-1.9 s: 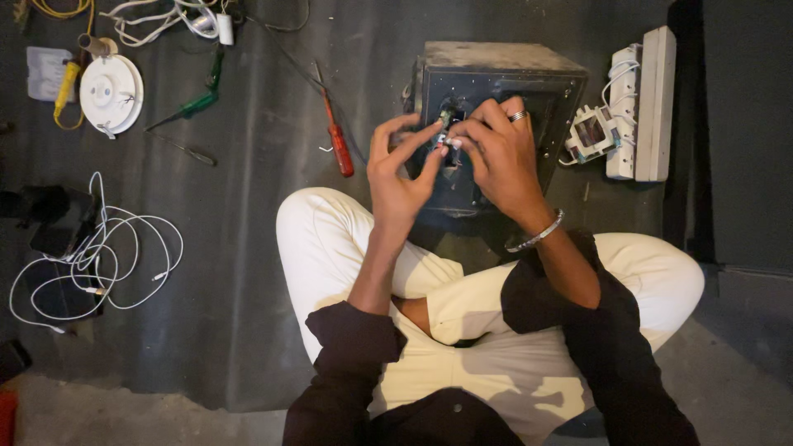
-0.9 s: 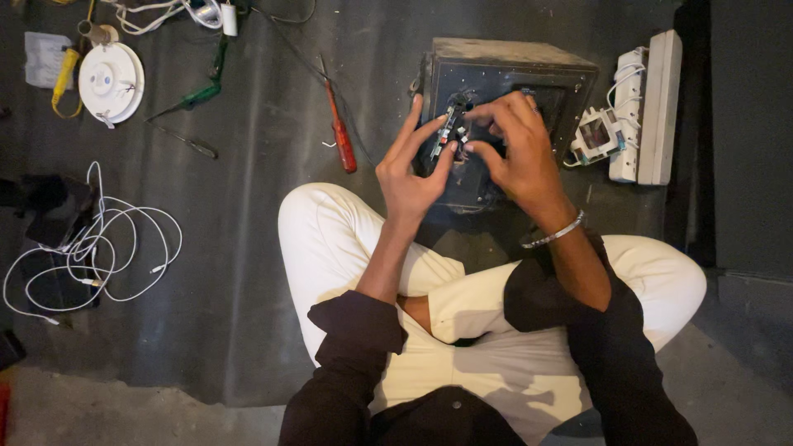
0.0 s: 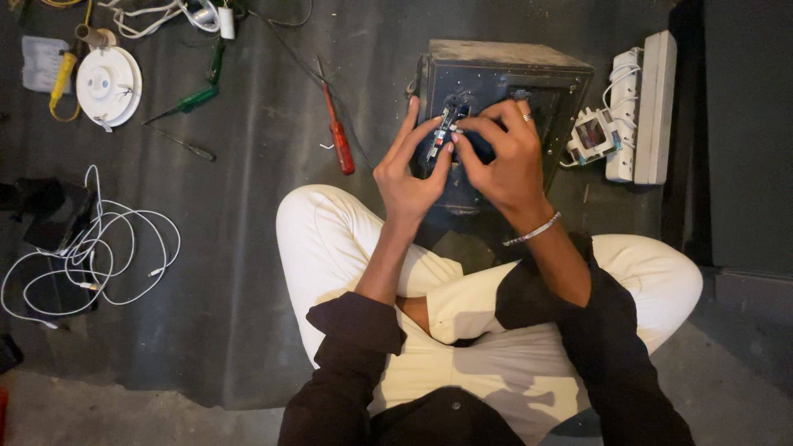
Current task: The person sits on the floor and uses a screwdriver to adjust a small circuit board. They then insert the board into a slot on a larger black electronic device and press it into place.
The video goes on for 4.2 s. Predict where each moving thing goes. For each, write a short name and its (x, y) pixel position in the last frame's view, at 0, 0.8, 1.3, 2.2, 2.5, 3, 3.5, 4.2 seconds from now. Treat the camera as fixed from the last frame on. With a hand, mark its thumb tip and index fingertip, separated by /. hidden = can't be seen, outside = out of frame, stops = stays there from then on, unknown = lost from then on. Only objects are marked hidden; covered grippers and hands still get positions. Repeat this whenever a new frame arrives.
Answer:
small green circuit board with black panel: (442, 130) (440, 120) (441, 119) (417, 105) (416, 106) (419, 123) stops
left hand: (448, 144)/(439, 118) (444, 143)/(435, 109) (444, 144)/(432, 113) (402, 125)/(397, 103) (399, 124)/(399, 105) (409, 143)/(408, 132) (414, 150)/(412, 139) (403, 145)/(412, 121)
right hand: (459, 137)/(463, 125) (457, 134)/(459, 126) (455, 134)/(458, 128) (454, 137)/(457, 129) (454, 138)/(457, 131) (450, 150)/(457, 144) (466, 130)/(469, 114) (462, 136)/(461, 130)

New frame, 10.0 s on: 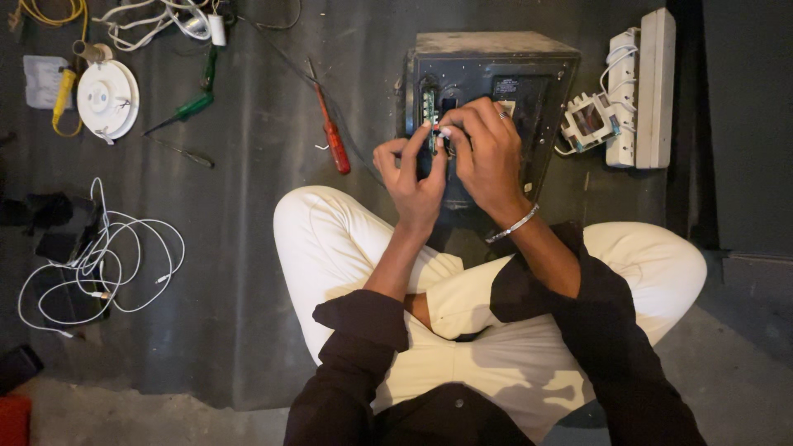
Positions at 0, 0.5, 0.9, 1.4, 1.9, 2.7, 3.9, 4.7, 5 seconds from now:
left hand: (439, 145)/(425, 125) (428, 143)/(415, 122) (425, 143)/(411, 119) (426, 144)/(413, 130) (433, 147)/(422, 141) (441, 153)/(429, 133) stops

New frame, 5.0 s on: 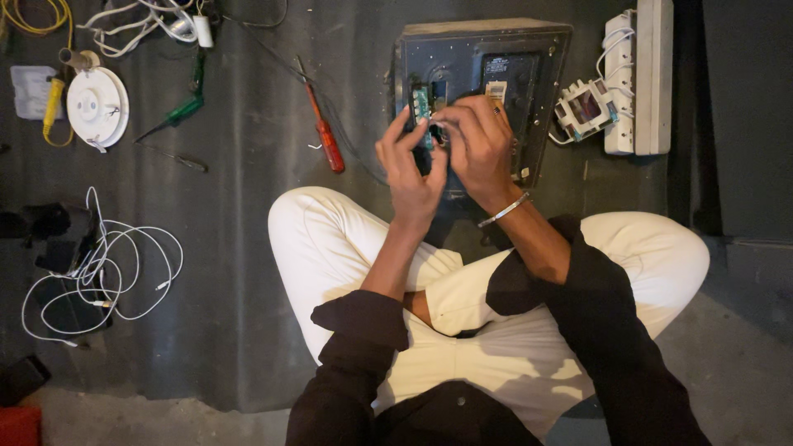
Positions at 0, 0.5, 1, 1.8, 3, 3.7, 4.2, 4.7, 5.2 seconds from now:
right hand: (446, 122)/(442, 114) (442, 122)/(442, 114) (440, 127)/(444, 114) (443, 116)/(445, 92) (443, 120)/(442, 111) stops

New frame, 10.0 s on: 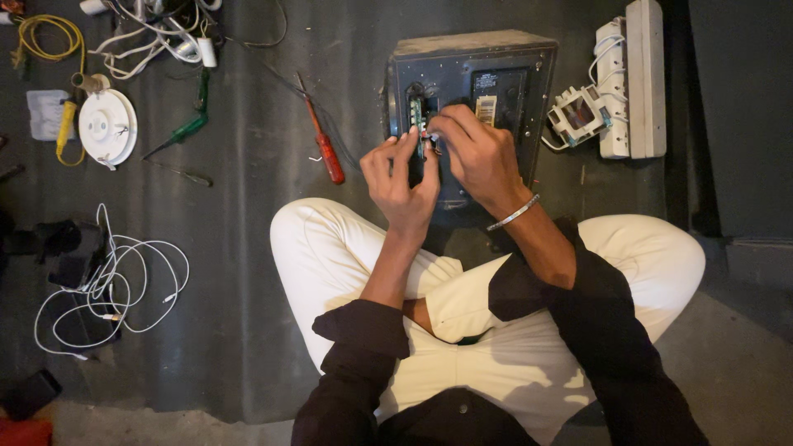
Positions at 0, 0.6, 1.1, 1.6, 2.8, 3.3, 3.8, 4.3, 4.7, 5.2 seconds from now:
left hand: (425, 148)/(414, 130) (425, 148)/(415, 129) (424, 148)/(416, 129) (426, 148)/(412, 130) (424, 148)/(415, 136) (426, 146)/(412, 137) (422, 147)/(408, 148) (422, 145)/(407, 146) (422, 146)/(405, 139) (417, 147)/(409, 129)
right hand: (443, 137)/(437, 124) (442, 132)/(437, 123) (439, 130)/(436, 124) (439, 129)/(437, 124) (441, 131)/(438, 124) (440, 130)/(437, 123) (444, 118)/(447, 108) (433, 140)/(430, 119) (430, 133)/(430, 126) (434, 130)/(430, 121)

